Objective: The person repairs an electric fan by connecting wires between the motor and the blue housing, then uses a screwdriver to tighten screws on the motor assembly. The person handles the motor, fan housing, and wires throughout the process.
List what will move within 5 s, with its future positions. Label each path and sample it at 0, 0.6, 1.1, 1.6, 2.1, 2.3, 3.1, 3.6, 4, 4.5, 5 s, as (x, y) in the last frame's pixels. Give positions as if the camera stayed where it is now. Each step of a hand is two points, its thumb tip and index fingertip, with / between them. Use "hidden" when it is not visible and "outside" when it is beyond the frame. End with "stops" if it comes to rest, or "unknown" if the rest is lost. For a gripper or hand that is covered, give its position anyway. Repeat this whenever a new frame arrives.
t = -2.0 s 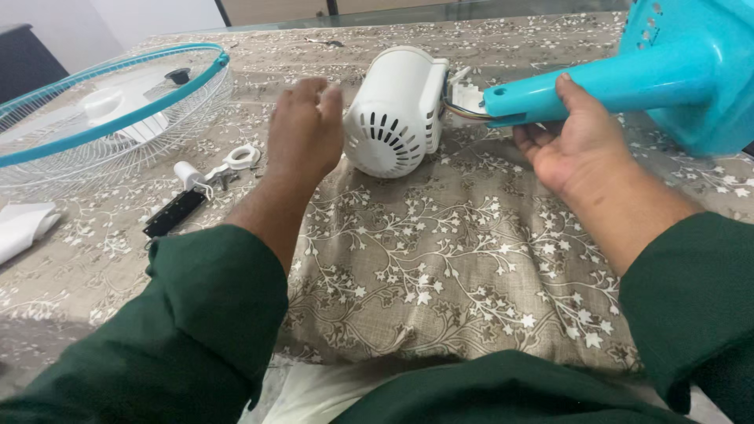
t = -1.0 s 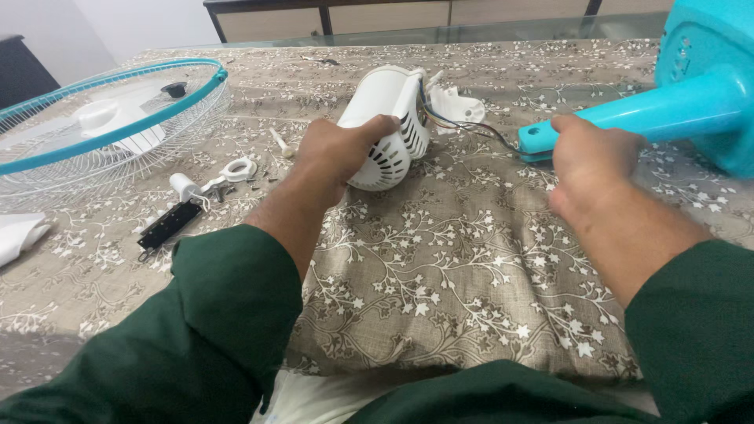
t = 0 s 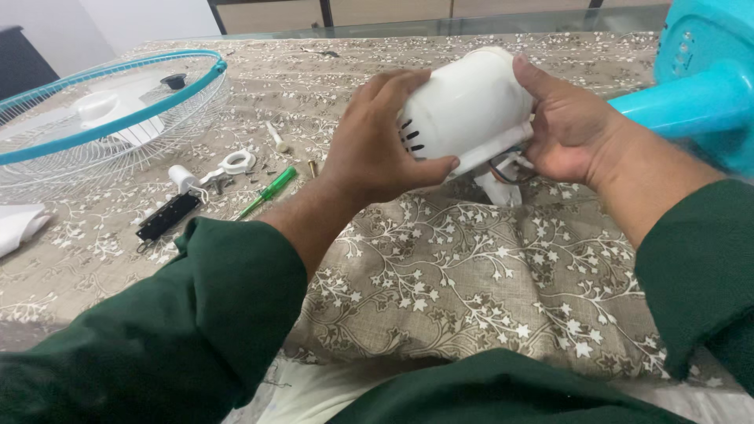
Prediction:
white fan motor: (464, 113) (477, 79) (450, 106) (431, 112) (427, 117) stops
green screwdriver: (267, 193) (267, 193) (267, 193) (267, 193) (267, 193) (267, 193) (267, 193) (258, 193) (385, 194) (542, 139) (550, 139)
left hand: (451, 163)/(422, 72) (448, 155)/(425, 32) (414, 150)/(419, 82) (413, 139)/(392, 99) (345, 159)/(323, 133) (323, 170)/(307, 162) (226, 159)/(223, 150) (248, 202)/(242, 204) (367, 178)/(362, 180) (440, 187)/(449, 196) (437, 143)/(447, 153)
right hand: (517, 55)/(476, 83) (502, 119)/(549, 26) (452, 142)/(486, 71) (454, 168)/(453, 89) (458, 168)/(465, 101) (458, 165)/(467, 103) (404, 168)/(394, 135) (350, 274)/(348, 261) (423, 173)/(384, 223) (537, 150)/(523, 161) (543, 154)/(531, 164)

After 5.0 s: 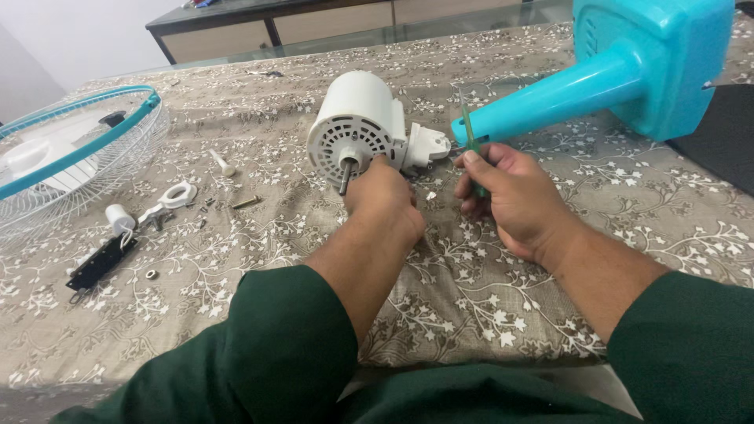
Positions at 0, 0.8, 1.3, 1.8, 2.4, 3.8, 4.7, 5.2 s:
green screwdriver: (471, 141) (466, 140) (408, 170) (385, 178) (388, 166) (388, 170) (393, 150) (403, 151)
left hand: (374, 155)/(386, 163) (309, 192)/(301, 198) (302, 183)/(282, 163) (360, 141)/(364, 101) (360, 137)/(362, 96) (360, 140)/(362, 98) (351, 144)/(365, 100) (354, 147)/(356, 97)
right hand: (469, 156)/(461, 166) (466, 159)/(458, 169) (413, 157)/(405, 182) (387, 171)/(371, 183) (393, 161)/(378, 169) (392, 165)/(377, 173) (390, 155)/(403, 163) (398, 165)/(411, 151)

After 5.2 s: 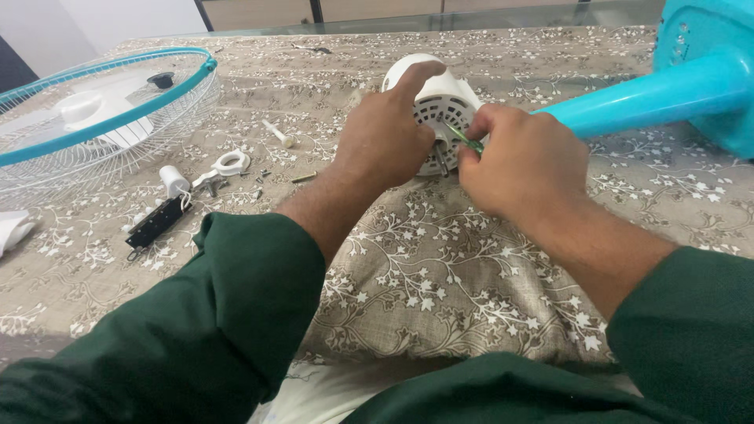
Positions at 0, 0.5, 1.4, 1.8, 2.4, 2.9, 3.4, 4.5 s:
white fan motor: (434, 108) (434, 108) (430, 100) (428, 94) (436, 109) stops
green screwdriver: (469, 141) (472, 153) (465, 132) (486, 130) (476, 134) (489, 145) (495, 138) (486, 127)
left hand: (420, 132)/(427, 79) (420, 126)/(425, 82) (454, 135)/(461, 110) (452, 125)/(454, 114) (426, 141)/(430, 87) (426, 131)/(438, 89) stops
right hand: (465, 155)/(479, 142) (472, 134)/(466, 150) (463, 133)/(475, 141) (474, 114)/(465, 123) (477, 132)/(474, 141) (481, 124)/(479, 148) (478, 118)/(481, 141) (488, 139)/(488, 129)

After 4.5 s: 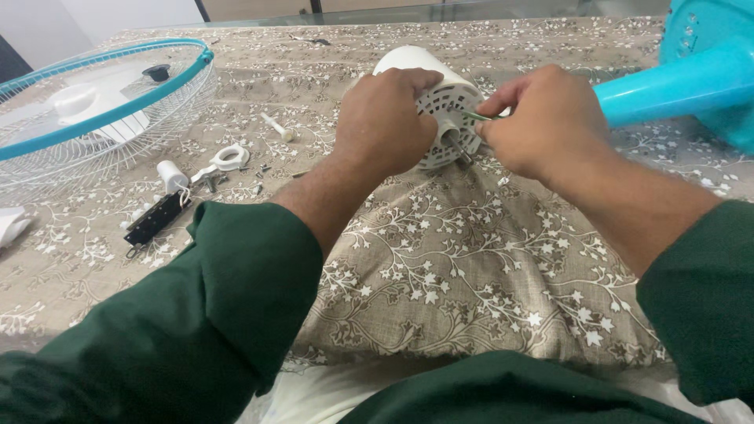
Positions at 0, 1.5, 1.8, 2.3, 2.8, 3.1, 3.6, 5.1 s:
green screwdriver: (485, 118) (479, 126) (481, 122) (471, 109) (487, 124) (478, 114) (475, 128) (467, 86)
left hand: (425, 120)/(438, 81) (424, 125)/(437, 84) (421, 88)/(423, 78) (434, 58)/(399, 36) (433, 57)/(399, 36) (433, 58)/(395, 36) (431, 61)/(395, 40) (435, 57)/(390, 41)
right hand: (487, 129)/(487, 120) (477, 114)/(485, 123) (476, 123)/(482, 124) (474, 111)/(488, 111) (479, 107)/(485, 119) (481, 123)/(492, 117) (472, 117)/(473, 132) (468, 93)/(481, 87)

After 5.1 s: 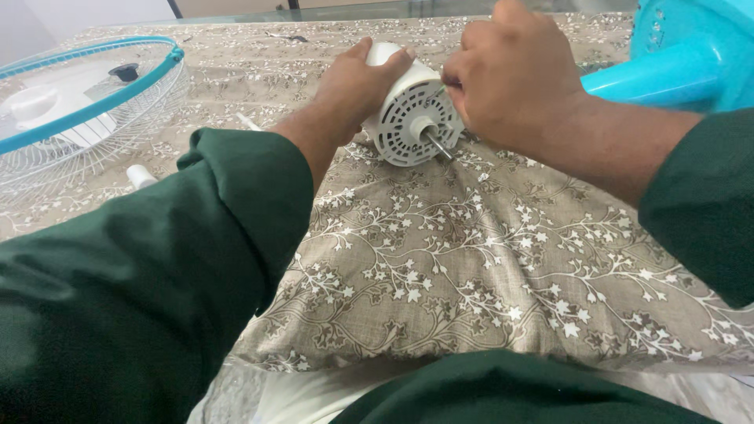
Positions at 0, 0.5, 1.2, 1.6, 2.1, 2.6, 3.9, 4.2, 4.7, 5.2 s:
green screwdriver: (445, 85) (451, 74) (453, 84) (446, 75) (458, 97) (444, 120) (448, 123) (440, 121) (453, 118) (456, 116)
left hand: (412, 55)/(367, 39) (410, 57)/(369, 41) (408, 57)/(371, 40) (409, 58)/(370, 42) (406, 56)/(370, 38) (405, 55)/(371, 39) (404, 56)/(368, 39) (402, 56)/(366, 41) (406, 56)/(366, 43) (408, 59)/(353, 47)
right hand: (446, 92)/(459, 85) (454, 89)/(451, 77) (453, 98)/(459, 82) (447, 90)/(449, 78) (460, 108)/(469, 99) (450, 131)/(454, 130) (448, 134)/(465, 127) (444, 125)/(450, 143) (457, 130)/(468, 123) (460, 107)/(464, 127)

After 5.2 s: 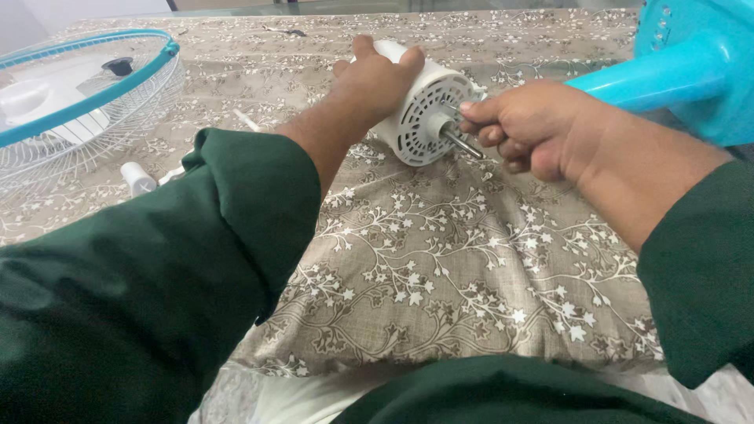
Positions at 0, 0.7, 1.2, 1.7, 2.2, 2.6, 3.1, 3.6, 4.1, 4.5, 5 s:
white fan motor: (422, 104) (420, 104) (418, 108) (419, 106) (417, 106) (416, 105) (410, 108) (407, 107) (414, 83) (414, 89) (409, 86)
green screwdriver: (462, 115) (456, 115) (463, 119) (464, 119) (458, 111) (454, 112) (461, 135) (446, 133) (462, 93) (473, 126) (472, 139)
left hand: (413, 57)/(357, 45) (409, 57)/(360, 43) (411, 67)/(388, 47) (406, 61)/(354, 45) (408, 57)/(354, 43) (405, 58)/(357, 44) (394, 63)/(354, 51) (384, 91)/(366, 92) (355, 90)/(439, 124) (364, 83)/(448, 104) (351, 79)/(439, 95)
right hand: (466, 107)/(470, 127) (459, 119)/(475, 130) (472, 126)/(483, 121) (463, 104)/(466, 128) (464, 110)/(481, 115) (457, 108)/(473, 127) (461, 107)/(466, 147) (440, 147)/(443, 168) (457, 76)/(467, 106) (445, 152)/(452, 146) (425, 141)/(437, 141)

